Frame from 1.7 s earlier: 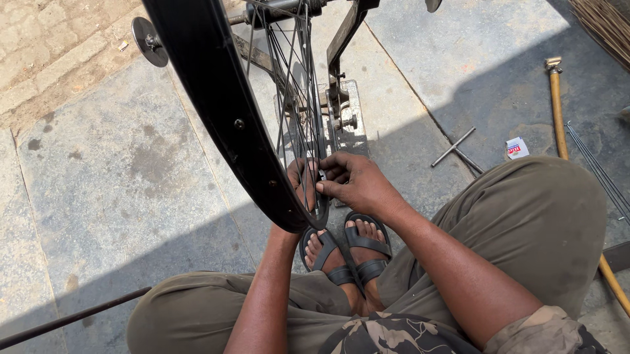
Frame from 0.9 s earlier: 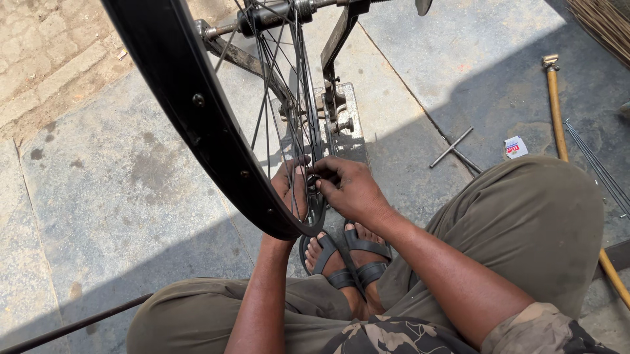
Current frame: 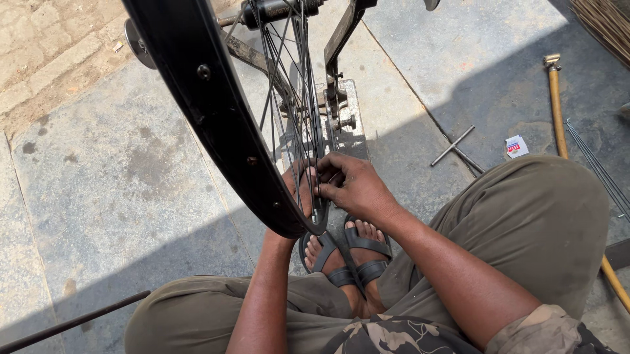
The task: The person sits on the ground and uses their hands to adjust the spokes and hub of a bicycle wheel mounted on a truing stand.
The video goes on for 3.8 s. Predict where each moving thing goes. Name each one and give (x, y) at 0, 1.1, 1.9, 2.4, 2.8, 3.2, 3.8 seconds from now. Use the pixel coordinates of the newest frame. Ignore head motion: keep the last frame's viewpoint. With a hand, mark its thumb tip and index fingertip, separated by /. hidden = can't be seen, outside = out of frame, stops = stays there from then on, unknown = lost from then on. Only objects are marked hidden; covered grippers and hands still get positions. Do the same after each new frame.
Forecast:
left hand: (311, 168)/(315, 166) (306, 170)/(305, 165) (300, 163)/(310, 161) (313, 180)/(314, 172) (331, 184)/(311, 180) (305, 176)/(302, 182) (301, 166)/(308, 165)
right hand: (315, 189)/(318, 174) (319, 184)/(313, 169) (320, 189)/(322, 171) (326, 185)/(326, 170) (324, 201)/(323, 177) (327, 188)/(334, 182) (319, 184)/(325, 170)

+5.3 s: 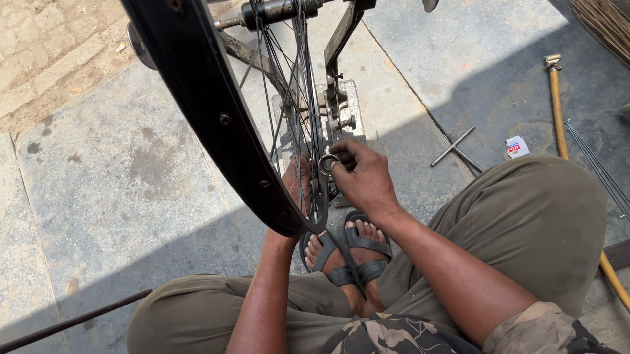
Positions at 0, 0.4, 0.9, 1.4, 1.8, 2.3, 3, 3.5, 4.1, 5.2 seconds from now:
small round metal spoke wrench: (329, 164) (319, 173) (318, 179) (320, 180) (320, 185) (330, 167) (322, 180) (317, 184) (325, 182) (323, 181)
left hand: (301, 160)/(305, 160) (292, 163)/(304, 161) (307, 171)/(305, 160) (317, 179)/(308, 170) (301, 163)/(304, 193) (311, 164)/(314, 168) (309, 168)/(311, 170) (299, 171)/(304, 174) (322, 174)/(308, 188) (314, 167)/(313, 164)
right hand: (334, 163)/(334, 153) (322, 176)/(321, 163) (323, 179)/(326, 169) (325, 190)/(322, 168) (324, 188)/(322, 175) (332, 167)/(327, 158) (325, 190)/(321, 172) (325, 185)/(333, 173) (324, 190)/(320, 176) (326, 180)/(322, 170)

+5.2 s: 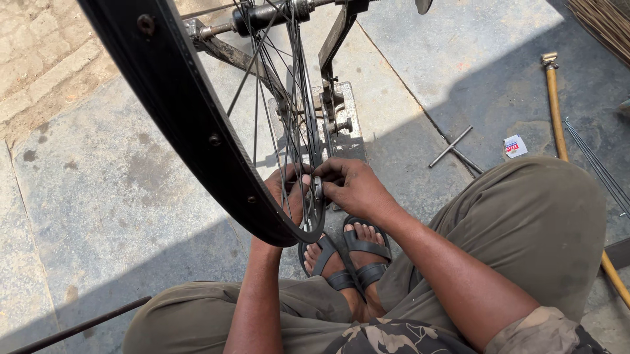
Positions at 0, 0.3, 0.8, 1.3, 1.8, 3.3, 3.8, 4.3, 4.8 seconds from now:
black-rimmed spoked bicycle wheel: (232, 116) (243, 115) (243, 117) (246, 118) (242, 112) (241, 115) (243, 115) (237, 113) (238, 113)
left hand: (308, 174)/(308, 170) (309, 176)/(309, 170) (308, 176)/(308, 169) (321, 185)/(313, 172) (318, 190)/(302, 179) (301, 173)/(300, 179) (298, 173)/(302, 168) (299, 175)/(298, 177) (315, 184)/(309, 175)
right hand: (321, 186)/(318, 176) (320, 186)/(318, 178) (317, 183)/(319, 177) (325, 193)/(317, 178) (318, 191)/(324, 177) (322, 182)/(327, 176) (318, 201)/(324, 183) (318, 190)/(313, 178) (322, 200)/(321, 181)

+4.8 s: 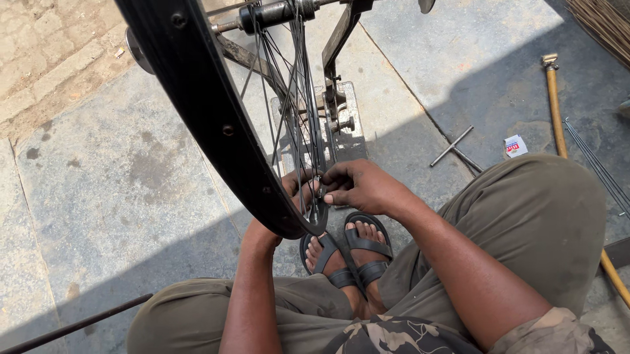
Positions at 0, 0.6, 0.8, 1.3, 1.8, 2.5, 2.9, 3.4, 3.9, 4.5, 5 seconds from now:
small round metal spoke wrench: (321, 188) (320, 189) (317, 193) (322, 184) (321, 184) (322, 184) (328, 177) (327, 175) (322, 182) stops
left hand: (319, 183)/(313, 175) (304, 171)/(305, 195) (299, 169)/(306, 192) (311, 176)/(308, 173) (323, 183)/(316, 170) (318, 182)/(305, 176) (302, 172)/(295, 165) (311, 176)/(306, 171) (322, 178)/(307, 174) (301, 168)/(302, 171) (297, 169)/(293, 162)
right hand: (326, 198)/(325, 180) (322, 191)/(323, 178) (322, 194)/(321, 182) (320, 182)/(320, 177) (324, 187)/(323, 175) (320, 183)/(323, 175) (328, 171)/(331, 166) (329, 171)/(332, 168) (322, 184)/(324, 173) (324, 186)/(326, 179) (321, 190)/(324, 174)

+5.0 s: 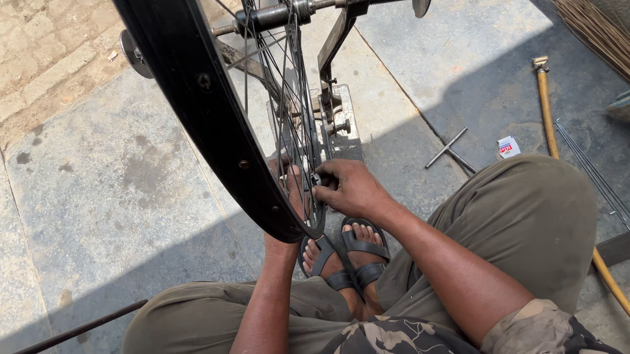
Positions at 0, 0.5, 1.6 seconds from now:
black-rimmed spoked bicycle wheel: (241, 114) (253, 114) (253, 130)
left hand: (293, 169)/(288, 162) (299, 177)/(298, 177) (300, 239)/(296, 230)
right hand: (317, 191)/(320, 174) (319, 180)/(317, 164) (359, 147)/(363, 149)

